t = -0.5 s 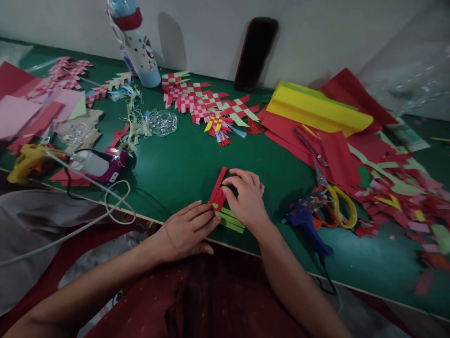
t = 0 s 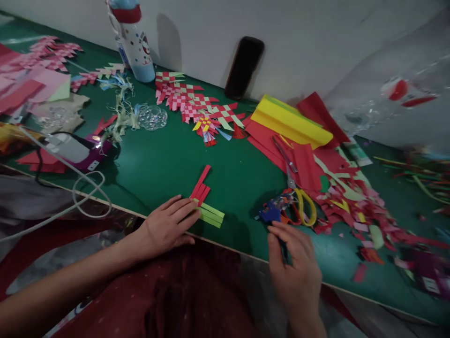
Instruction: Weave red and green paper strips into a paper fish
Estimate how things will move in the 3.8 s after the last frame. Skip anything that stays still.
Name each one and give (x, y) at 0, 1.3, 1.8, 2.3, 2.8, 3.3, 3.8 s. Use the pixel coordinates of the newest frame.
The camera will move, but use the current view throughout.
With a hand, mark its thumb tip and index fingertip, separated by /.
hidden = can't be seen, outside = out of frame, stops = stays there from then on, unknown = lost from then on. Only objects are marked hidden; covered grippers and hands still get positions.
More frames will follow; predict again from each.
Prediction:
red and green woven paper strips: (202, 204) (206, 202) (204, 197) (207, 200) (209, 198) stops
blue hot glue gun: (274, 217) (304, 219) (318, 226) (332, 234) (284, 216) (261, 213) (259, 221)
left hand: (196, 239)/(201, 214) (201, 213)/(205, 207) (190, 214)/(199, 209) (200, 169)/(206, 159) (198, 196)/(201, 193) (197, 199)/(208, 190) (205, 197)/(207, 192)
right hand: (269, 235)/(267, 228) (286, 223)/(285, 216) unknown

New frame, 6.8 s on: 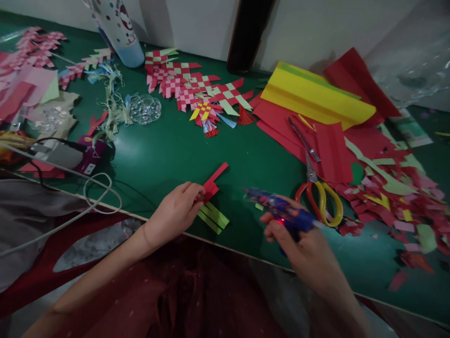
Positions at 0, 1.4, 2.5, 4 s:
blue hot glue gun: (283, 212) (293, 202) stops
left hand: (199, 201)/(204, 198) (212, 225)/(211, 207) (202, 244)/(213, 211) (198, 236)/(205, 209)
right hand: (272, 216)/(270, 201) (214, 188)/(217, 190) (215, 187)/(217, 184) (250, 207)/(268, 183)

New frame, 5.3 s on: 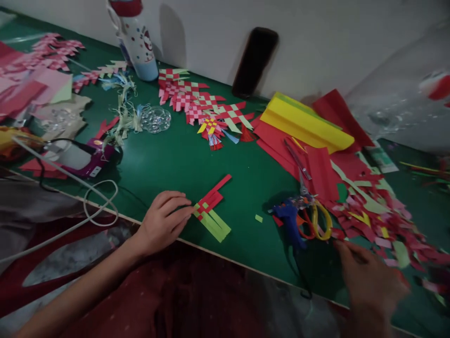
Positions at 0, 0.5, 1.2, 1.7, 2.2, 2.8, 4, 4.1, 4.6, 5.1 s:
small red paper scrap: hidden (353, 248) (309, 250) (279, 263) (246, 226) (255, 246) (277, 263) (331, 253) hidden hidden
left hand: (187, 214)/(196, 211) (195, 229)/(206, 229) (286, 263)/(311, 262) (273, 253)/(283, 261) (242, 223)/(250, 224) (256, 250)/(260, 247) (243, 282)/(241, 275) (222, 270)/(228, 271) (196, 240)/(206, 218) (196, 238)/(206, 217)
right hand: (338, 241)/(339, 248) (349, 244)/(350, 255) (304, 271)/(291, 259) (284, 301)/(274, 258) (286, 322)/(268, 251) (258, 271)/(253, 247) (290, 266)/(285, 260) (336, 262)/(332, 255) (258, 222)/(253, 208) (223, 213)/(208, 206)

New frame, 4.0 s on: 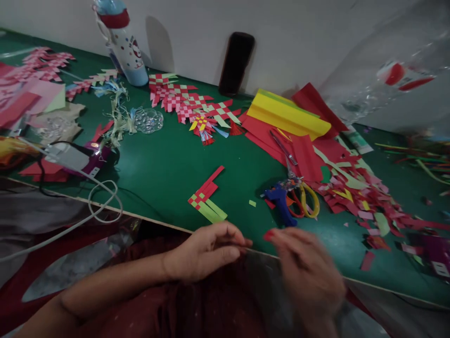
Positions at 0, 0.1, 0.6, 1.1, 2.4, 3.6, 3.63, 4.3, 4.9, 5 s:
red and green woven paper strips: (205, 197) (205, 197) (206, 194) (201, 188) (201, 191) (204, 196) stops
small red paper scrap: (269, 235) (316, 222) hidden hidden hidden hidden hidden hidden hidden hidden
left hand: (239, 252)/(238, 248) (221, 246)/(226, 247) (196, 228)/(204, 206) (195, 226)/(204, 206) (195, 226)/(203, 208) (206, 234)/(211, 207) (206, 235)/(211, 207) (204, 238)/(212, 207) (206, 236)/(210, 204) (206, 236)/(211, 204)
right hand: (280, 236)/(275, 230) (320, 228)/(317, 224) (251, 203)/(245, 191) (219, 201)/(204, 196) (213, 210)/(207, 205) (215, 197)/(216, 197) stops

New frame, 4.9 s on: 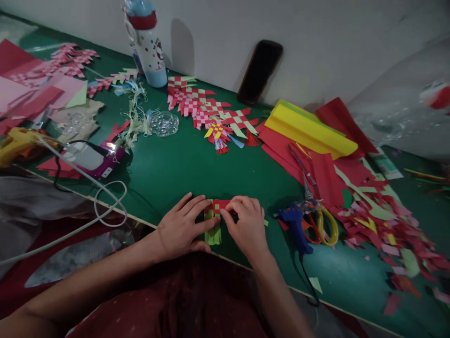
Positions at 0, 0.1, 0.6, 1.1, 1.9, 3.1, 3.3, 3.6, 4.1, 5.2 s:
red and green woven paper strips: (217, 214) (217, 213) (217, 213) (216, 214) (215, 213) (217, 213) (217, 214) (218, 214) (216, 204) (215, 201)
blue hot glue gun: (293, 222) (293, 222) (293, 222) (293, 222) (293, 222) (293, 222) (293, 222) (293, 222) (293, 222) (334, 231)
left hand: (213, 253)/(220, 218) (213, 254)/(221, 218) (211, 249)/(220, 218) (206, 253)/(218, 219) (202, 253)/(212, 220) (202, 230)/(207, 207) (206, 228)/(211, 207) (204, 237)/(214, 210) (205, 240)/(208, 211) (212, 209)/(214, 212)
right hand: (223, 209)/(227, 213) (224, 209)/(228, 212) (224, 208)/(227, 213) (226, 208)/(227, 211) (223, 206)/(224, 210) (229, 216)/(218, 209) (236, 212)/(225, 203) (238, 214)/(224, 204) (257, 223)/(246, 210) (324, 242)/(347, 231)

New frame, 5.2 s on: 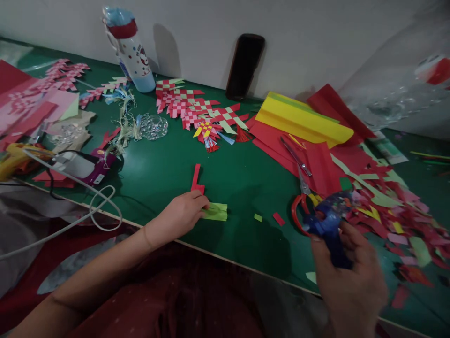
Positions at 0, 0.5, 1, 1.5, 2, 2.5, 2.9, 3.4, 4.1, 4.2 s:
blue hot glue gun: (328, 222) (273, 233) (236, 220) (235, 222) (234, 223) (233, 225) (233, 226) (238, 222) (313, 231) hidden
left hand: (203, 208)/(205, 211) (203, 206)/(203, 214) (198, 210)/(200, 216) (198, 209)/(199, 216) (197, 209)/(199, 216) (195, 209)/(199, 217) (195, 208)/(199, 216) (196, 208)/(199, 215) (191, 217)/(199, 218) (193, 227)/(200, 214)
right hand: (316, 234)/(342, 221) (274, 248)/(280, 276) (237, 229)/(237, 244) (234, 228)/(231, 230) (233, 229)/(235, 232) (231, 230)/(237, 235) (232, 233)/(236, 236) (236, 228)/(242, 235) (314, 250)/(336, 232) unknown

